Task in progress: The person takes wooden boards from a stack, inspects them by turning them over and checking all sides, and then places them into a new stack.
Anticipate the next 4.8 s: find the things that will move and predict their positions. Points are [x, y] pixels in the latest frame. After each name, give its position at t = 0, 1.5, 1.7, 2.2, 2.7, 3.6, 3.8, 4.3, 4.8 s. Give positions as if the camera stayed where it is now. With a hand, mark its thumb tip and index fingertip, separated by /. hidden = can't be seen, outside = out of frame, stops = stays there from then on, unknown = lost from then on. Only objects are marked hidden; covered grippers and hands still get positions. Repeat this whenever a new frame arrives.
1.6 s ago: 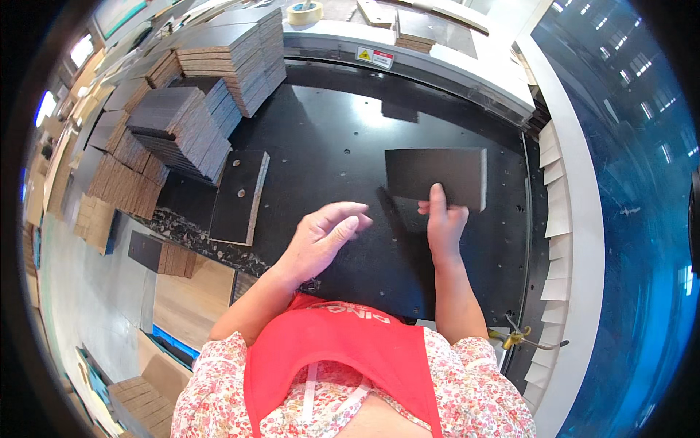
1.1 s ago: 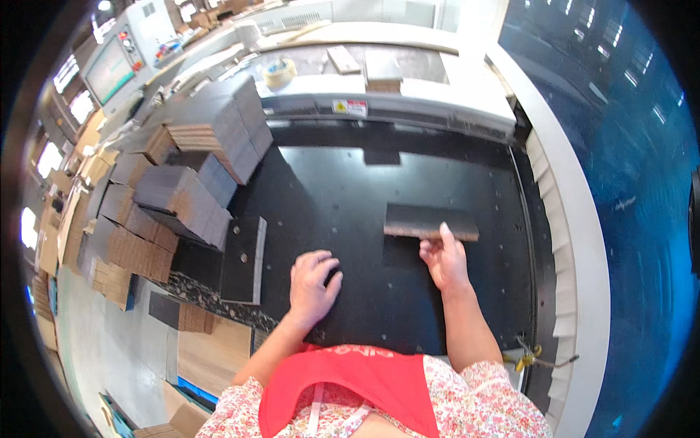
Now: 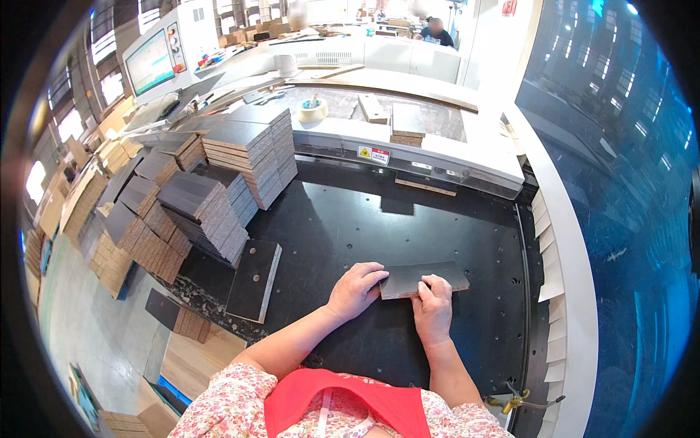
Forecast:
dark laminated wooden board: [424, 279] [452, 260] [449, 263] [449, 257] [454, 250] [508, 200] stops
dark wooden board with two holes: [427, 183] [396, 211] [370, 235] [352, 255] [358, 255] [365, 250] stops
left hand: [375, 287]/[385, 273] [381, 242]/[379, 223] [359, 273]/[360, 258] [340, 291]/[333, 260] [336, 291]/[328, 260] [333, 295]/[325, 263] [333, 295]/[326, 263] [332, 295]/[324, 262] [338, 295]/[327, 263]
right hand: [417, 295]/[420, 283] [438, 287]/[443, 277] [439, 290]/[444, 280] [421, 275]/[442, 270] [421, 271]/[443, 262] [486, 206]/[506, 207] [487, 207]/[512, 209] [485, 205]/[505, 212] [488, 205]/[506, 212]

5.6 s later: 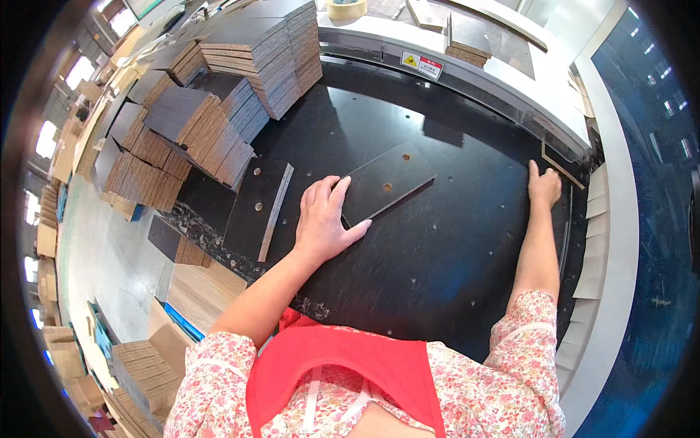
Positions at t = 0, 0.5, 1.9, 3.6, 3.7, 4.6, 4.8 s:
dark wooden board with two holes: [385, 184] [451, 208] [582, 210] [514, 223] [513, 224] [542, 215] [543, 216]
left hand: [362, 222]/[346, 178] [422, 237]/[412, 194] [395, 235]/[395, 217] stops
right hand: [529, 160]/[544, 173] [460, 203]/[448, 205] [566, 226]/[572, 228] [513, 241]/[533, 239] [514, 235]/[536, 227] [546, 224]/[560, 226] [546, 222]/[559, 226]

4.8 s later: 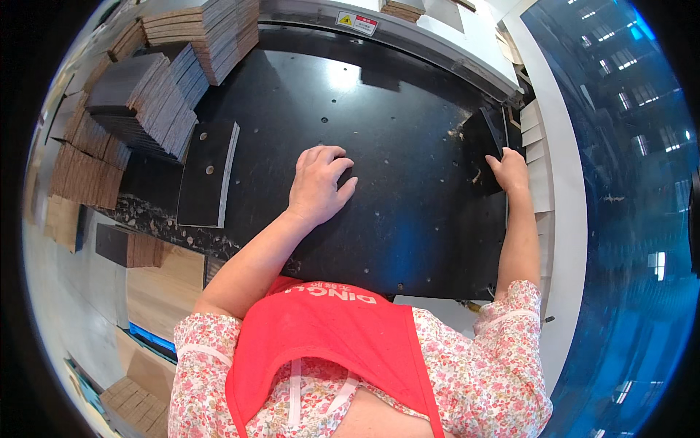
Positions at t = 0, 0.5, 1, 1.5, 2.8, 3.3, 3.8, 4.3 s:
dark wooden board with two holes: [483, 151] [464, 157] [435, 157] [442, 99] [340, 104] [323, 71] [243, 129] [215, 163]
left hand: [349, 180]/[347, 165] [370, 172]/[369, 162] [446, 147]/[436, 149] [448, 102]/[439, 88] [339, 93]/[341, 104] [324, 83]/[314, 77] [215, 125]/[215, 106] [224, 209]/[185, 175]
right hand: [488, 156]/[501, 158] [471, 161]/[475, 164] [465, 186]/[469, 184] [480, 190]/[484, 188] [463, 185]/[466, 181] [459, 181]/[462, 176] stops

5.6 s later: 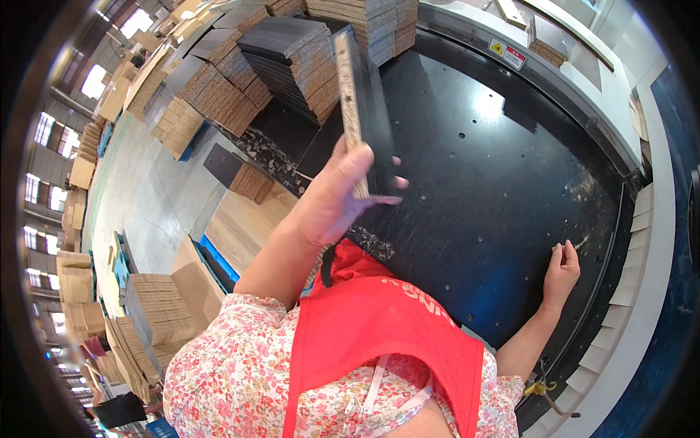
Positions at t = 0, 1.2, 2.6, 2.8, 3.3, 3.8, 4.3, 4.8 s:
dark wooden board with two holes: [366, 115] [345, 132] [337, 131] stops
plain dark wooden board: [279, 35] [279, 35] [273, 39] [268, 45] [280, 24] [420, 90] [445, 124] [451, 168]
left hand: [354, 144]/[379, 124] [342, 171]/[312, 136] [276, 51]/[246, 55] [258, 59]/[261, 59] [267, 64]/[278, 57] [352, 83]/[369, 85] [395, 111]/[402, 111] [451, 222]/[455, 191]

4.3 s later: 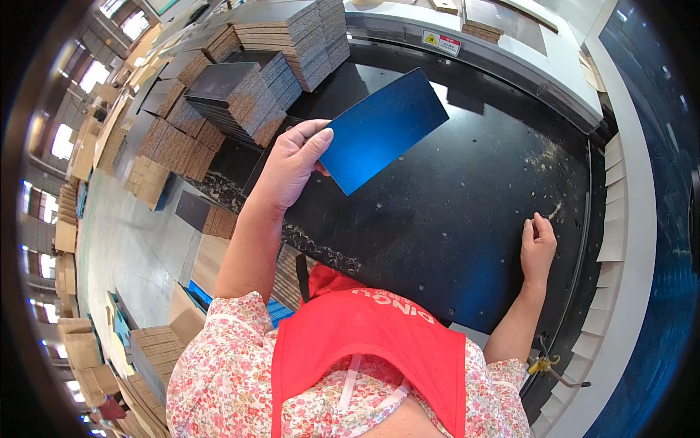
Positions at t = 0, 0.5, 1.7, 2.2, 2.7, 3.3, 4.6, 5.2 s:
plain dark wooden board: [381, 130] [397, 172] [433, 155] [438, 161] [470, 216] [599, 178] [589, 180] [459, 212]
left hand: [329, 130]/[339, 127] [409, 223]/[407, 192] [392, 183]/[394, 161] [399, 186]/[395, 161] [415, 216]/[423, 187] [403, 193]/[403, 178] [402, 186]/[402, 176] [346, 142]/[362, 135]
right hand: [529, 221]/[532, 218] [529, 220]/[531, 220] [527, 220]/[531, 217] [524, 227]/[530, 223] [493, 238]/[502, 220] [588, 194]/[602, 188] [590, 178]/[601, 174] [482, 226]/[486, 206]

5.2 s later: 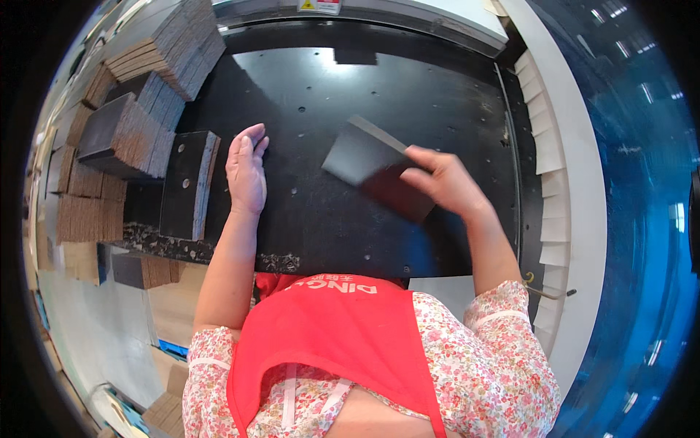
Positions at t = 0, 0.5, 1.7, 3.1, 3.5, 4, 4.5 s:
dark laminated wooden board: hidden hidden hidden [392, 34] [379, 37] [309, 81] [284, 86]
plain dark wooden board: [381, 170] [521, 136] [457, 110] [447, 106] stops
left hand: [242, 138]/[257, 124] [261, 137]/[272, 129] [305, 156]/[298, 145] [369, 59]/[355, 33] [357, 74]/[347, 50] [321, 136]/[312, 110] [305, 129]/[295, 120]
right hand: [409, 177]/[407, 154] [531, 140]/[543, 132] [453, 132]/[455, 131] [452, 128]/[451, 121] [452, 125]/[452, 118] stops

